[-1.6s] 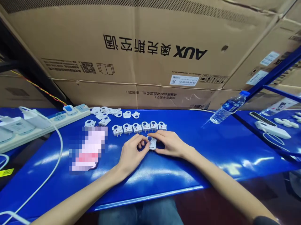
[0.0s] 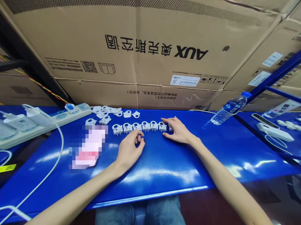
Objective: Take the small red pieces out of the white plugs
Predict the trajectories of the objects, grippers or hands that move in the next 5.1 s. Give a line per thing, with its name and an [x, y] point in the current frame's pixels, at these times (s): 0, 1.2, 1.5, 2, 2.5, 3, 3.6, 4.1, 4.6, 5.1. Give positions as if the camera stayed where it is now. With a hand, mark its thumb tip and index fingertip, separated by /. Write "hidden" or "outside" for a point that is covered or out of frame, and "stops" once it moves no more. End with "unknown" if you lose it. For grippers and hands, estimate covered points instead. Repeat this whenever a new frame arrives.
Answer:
white plug with ring: [162, 126] [150, 139] [150, 140] [149, 139] [157, 126] [163, 125] stops
right hand: [163, 134]/[160, 119] [151, 145]/[145, 132] [151, 147]/[144, 135] [152, 144]/[146, 134] [158, 134]/[156, 122] [163, 131]/[163, 124] [165, 134]/[165, 120] [163, 135]/[162, 119] [151, 135]/[152, 119] [150, 132]/[150, 118]

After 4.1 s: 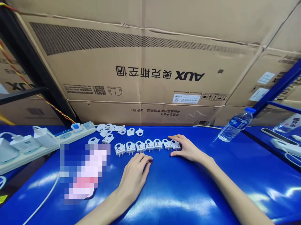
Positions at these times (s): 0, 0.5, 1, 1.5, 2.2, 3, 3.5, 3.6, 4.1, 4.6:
white plug with ring: [158, 144] [158, 144] [159, 144] [155, 149] [153, 154] [159, 143] [159, 140] stops
white plug with ring: [150, 145] [150, 145] [150, 145] [150, 145] [150, 145] [150, 145] [151, 145] [152, 147] [151, 151] [151, 152]
small red piece: hidden hidden hidden hidden [151, 156] [151, 162] stops
left hand: [148, 162]/[153, 161] [149, 160]/[151, 157] [149, 160]/[150, 156] [148, 157]/[147, 152] [148, 158]/[149, 159] [147, 160]/[147, 163] [147, 157]/[147, 157] [147, 157]/[147, 157] [146, 154]/[147, 153] [146, 153]/[146, 156]
right hand: [169, 155]/[167, 137] [157, 155]/[157, 137] [155, 152]/[155, 136] [153, 159]/[151, 138] [153, 167]/[152, 145] [158, 151]/[156, 138] [155, 152]/[153, 148] [156, 152]/[155, 149] [156, 155]/[154, 154] [156, 155]/[153, 154]

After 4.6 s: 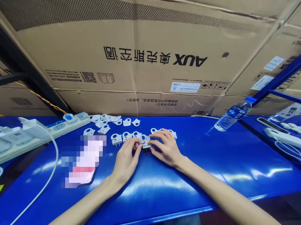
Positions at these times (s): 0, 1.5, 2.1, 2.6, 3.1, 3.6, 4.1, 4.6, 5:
white plug with ring: [146, 142] [146, 134] stops
white plug with ring: [137, 135] [138, 139] [148, 142] [147, 140] [146, 143] [150, 136] [147, 140] [137, 138] [137, 136]
left hand: [141, 144]/[141, 146] [135, 144]/[138, 143] [143, 147]/[147, 145] [140, 145]/[143, 141] [140, 144]/[142, 145] [144, 149]/[146, 150] [143, 146]/[145, 144] [134, 141]/[136, 138] [137, 144]/[139, 142]
right hand: [152, 145]/[148, 144] [151, 142]/[148, 137] [150, 147]/[148, 136] [152, 144]/[147, 134] [151, 146]/[146, 137] [154, 141]/[150, 130] [151, 145]/[147, 134] stops

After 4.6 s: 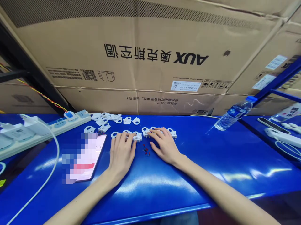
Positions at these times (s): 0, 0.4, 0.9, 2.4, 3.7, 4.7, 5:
white plug with ring: [126, 133] [126, 133] [126, 133] [147, 138] [149, 136] [141, 135] [129, 131]
left hand: [134, 139]/[136, 136] [137, 142]/[139, 140] [133, 142]/[135, 136] [143, 143]/[144, 141] [143, 144]/[144, 143] [138, 140]/[138, 138] [123, 137]/[126, 132]
right hand: [151, 142]/[146, 134] [151, 142]/[147, 135] [151, 142]/[148, 135] [150, 143]/[148, 141] [153, 139]/[151, 138] [151, 141]/[149, 136] [155, 138]/[151, 132]

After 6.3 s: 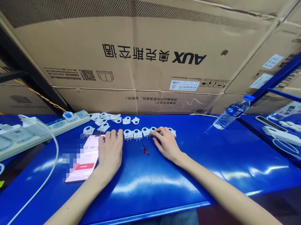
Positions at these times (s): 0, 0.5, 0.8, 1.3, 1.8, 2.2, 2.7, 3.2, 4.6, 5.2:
white plug with ring: hidden [124, 127] [147, 138] [148, 142] [150, 143] [149, 145] [153, 136] [149, 141] [119, 132] [118, 132]
left hand: [114, 143]/[120, 133] [119, 138]/[128, 129] [142, 146]/[148, 143] [144, 150]/[150, 150] [145, 146]/[146, 146] [146, 146]/[146, 147] [146, 146]/[147, 145] [144, 146]/[149, 144] [130, 138]/[128, 132] [129, 139]/[130, 132]
right hand: [154, 137]/[150, 133] [154, 137]/[150, 133] [154, 136]/[151, 135] [151, 139]/[151, 141] [152, 138]/[152, 142] [151, 140]/[151, 143] [156, 133]/[155, 138] [153, 139]/[151, 140] [153, 139]/[151, 131] [152, 138]/[152, 133]

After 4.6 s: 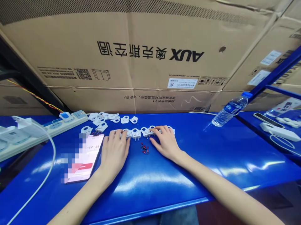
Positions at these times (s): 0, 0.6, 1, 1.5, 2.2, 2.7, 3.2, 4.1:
left hand: [128, 137]/[126, 131] [127, 138]/[128, 131] [138, 142]/[141, 136] [135, 140]/[135, 132] [131, 139]/[128, 134] [130, 140]/[127, 135] [133, 141]/[129, 133] [141, 172]/[135, 153]
right hand: [151, 138]/[150, 130] [151, 137]/[151, 132] [151, 137]/[150, 132] [150, 137]/[152, 130] [151, 137]/[152, 131] [151, 137]/[151, 131] [152, 136]/[154, 126] [153, 171]/[159, 150]

